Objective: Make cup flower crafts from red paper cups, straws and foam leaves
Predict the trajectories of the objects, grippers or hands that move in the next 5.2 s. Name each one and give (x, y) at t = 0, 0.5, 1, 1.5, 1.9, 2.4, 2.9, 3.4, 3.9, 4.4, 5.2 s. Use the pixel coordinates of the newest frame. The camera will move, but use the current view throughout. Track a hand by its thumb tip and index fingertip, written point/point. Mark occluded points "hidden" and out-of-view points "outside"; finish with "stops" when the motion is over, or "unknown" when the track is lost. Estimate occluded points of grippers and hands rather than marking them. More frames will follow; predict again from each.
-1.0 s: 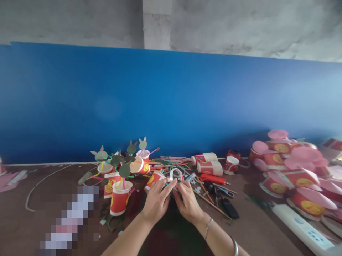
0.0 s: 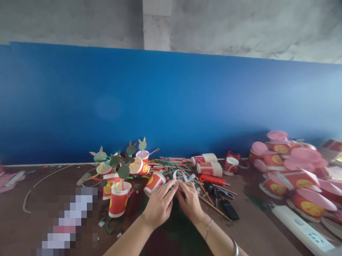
red paper cup with yellow and blue straws: (154, 183) (154, 183) (154, 183) (154, 183) (154, 183) (154, 183) (154, 183) (154, 183) (154, 183) (154, 183) (165, 187)
white tape roll: (180, 177) (179, 177) (179, 178) (175, 180) (176, 180) (176, 181) (176, 182) (177, 187) (183, 179) hidden hidden
left hand: (170, 198)/(179, 184) (170, 197)/(179, 187) (170, 196)/(178, 184) (169, 191)/(172, 190) (167, 190)/(172, 188) (169, 189)/(170, 190) (169, 190)/(170, 191) (168, 191)/(170, 194) (158, 182)/(163, 186) (167, 190)/(172, 190) (165, 187)/(165, 185)
right hand: (178, 189)/(172, 182) (178, 190)/(173, 181) (177, 189)/(172, 185) (175, 193)/(170, 188) (176, 190)/(173, 190) (177, 191)/(173, 189) (176, 191)/(173, 192) (174, 189)/(173, 196) (184, 189)/(180, 181) (175, 190)/(174, 192) (174, 187)/(175, 182)

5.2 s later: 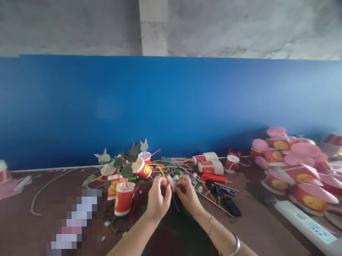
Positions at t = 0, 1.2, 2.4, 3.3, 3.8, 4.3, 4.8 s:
red paper cup with yellow and blue straws: (167, 183) (175, 189) (171, 204) stops
left hand: (167, 185)/(167, 183) (181, 199)/(172, 185) (174, 185)/(175, 184) (175, 182)/(173, 183) (174, 186)/(172, 183) stops
right hand: (176, 186)/(177, 181) (185, 176)/(184, 178) (178, 183)/(177, 186) (179, 181)/(179, 176) (177, 184)/(176, 183) stops

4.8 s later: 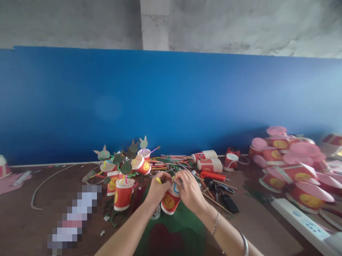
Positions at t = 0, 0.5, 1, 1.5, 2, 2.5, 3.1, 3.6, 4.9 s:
red paper cup with yellow and blue straws: (171, 200) (171, 198) (171, 200) (171, 200) (173, 205) (173, 206) (174, 204) (173, 197) (174, 190)
left hand: (172, 183)/(171, 180) (169, 181)/(169, 177) (171, 183)/(172, 179) (172, 183)/(172, 179) (175, 179)/(172, 184) (175, 179)/(172, 184) (175, 182)/(173, 184) (172, 183)/(174, 185) (173, 182)/(174, 187)
right hand: (178, 180)/(176, 183) (177, 179)/(176, 183) (176, 178)/(176, 182) (177, 178)/(177, 182) (176, 180)/(179, 176) (174, 180)/(178, 176) (176, 179)/(178, 180) (176, 179)/(175, 184) (178, 182)/(176, 186)

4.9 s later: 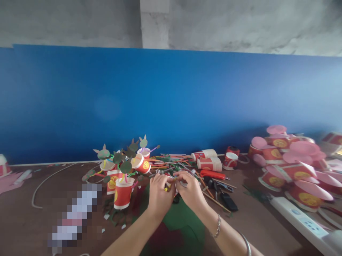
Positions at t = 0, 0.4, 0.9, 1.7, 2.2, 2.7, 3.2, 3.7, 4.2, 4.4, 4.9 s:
small gray-blue lighter: hidden hidden hidden hidden (193, 173) (187, 171) (178, 179) (180, 176) (190, 175) hidden hidden
left hand: (173, 181)/(173, 186) (172, 181)/(173, 183) (168, 176)/(168, 178) (165, 175)/(165, 177) (166, 175)/(166, 177) (166, 175)/(166, 176) (168, 176)/(167, 177) (168, 177)/(168, 178) (173, 184)/(173, 172) (172, 185)/(174, 170) (170, 189)/(175, 170)
right hand: (177, 181)/(176, 185) (179, 181)/(177, 184) (185, 174)/(185, 179) (203, 178)/(198, 180) (197, 180)/(188, 173) (186, 171)/(187, 169) (177, 180)/(178, 179) (179, 177)/(181, 178) (187, 172)/(187, 173) (178, 176)/(178, 181) (177, 185)/(176, 189)

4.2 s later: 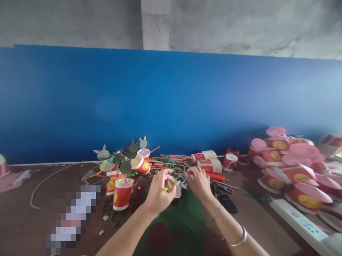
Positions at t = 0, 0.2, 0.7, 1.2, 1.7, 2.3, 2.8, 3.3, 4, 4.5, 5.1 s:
red paper cup with yellow and blue straws: (174, 191) (174, 191) (173, 192) (173, 201) (174, 208) (175, 210) (174, 208) (175, 197) (170, 204) stops
round dark green foam leaf: hidden hidden hidden (179, 174) (177, 178) (176, 180) (175, 179) (182, 174) (180, 178) (178, 177) (176, 177)
left hand: (173, 186)/(173, 173) (172, 186)/(174, 171) (170, 191)/(175, 172) (173, 181)/(173, 181) (175, 188)/(175, 185) (177, 188)/(175, 185) (177, 187)/(174, 186) (180, 191)/(174, 177) (173, 182)/(165, 186) (174, 185)/(173, 183) (174, 186)/(172, 183)
right hand: (187, 174)/(187, 174) (178, 177)/(178, 182) (177, 187)/(176, 191) (185, 173)/(186, 175) (183, 177)/(183, 177) (182, 177)/(181, 178) (176, 182)/(176, 182) (179, 174)/(179, 176) (178, 178)/(177, 180) (178, 178)/(179, 177) (177, 177)/(178, 177)

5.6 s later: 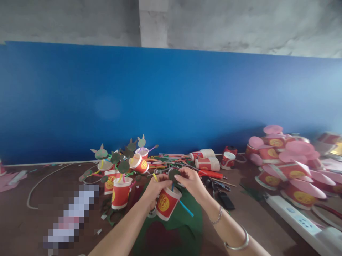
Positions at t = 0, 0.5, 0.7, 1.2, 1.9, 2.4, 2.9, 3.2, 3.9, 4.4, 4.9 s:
red paper cup with yellow and blue straws: (168, 203) (170, 204) (170, 206) (170, 206) (173, 207) (173, 205) (171, 187) (168, 183) (167, 178) (171, 179) (171, 179)
round dark green foam leaf: (174, 175) (173, 175) (174, 174) (174, 175) (174, 176) (175, 175) (180, 169) (173, 163) (173, 164) (182, 170) (183, 172)
left hand: (174, 183)/(171, 182) (174, 180)/(170, 185) (173, 177)/(169, 185) (174, 178)/(170, 185) (175, 182)/(170, 187) (175, 180)/(171, 178) (179, 187)/(172, 175) (176, 181)/(169, 172) (174, 182)/(166, 174) (173, 187)/(169, 172) (174, 187)/(167, 170)
right hand: (175, 176)/(177, 177) (172, 178)/(174, 180) (173, 179)/(172, 180) (173, 180)/(173, 181) (173, 181)/(174, 184) (174, 180)/(174, 182) (178, 170)/(177, 173) (180, 170)/(178, 170) (179, 186)/(176, 184) (181, 169)/(180, 167) (182, 171)/(182, 175)

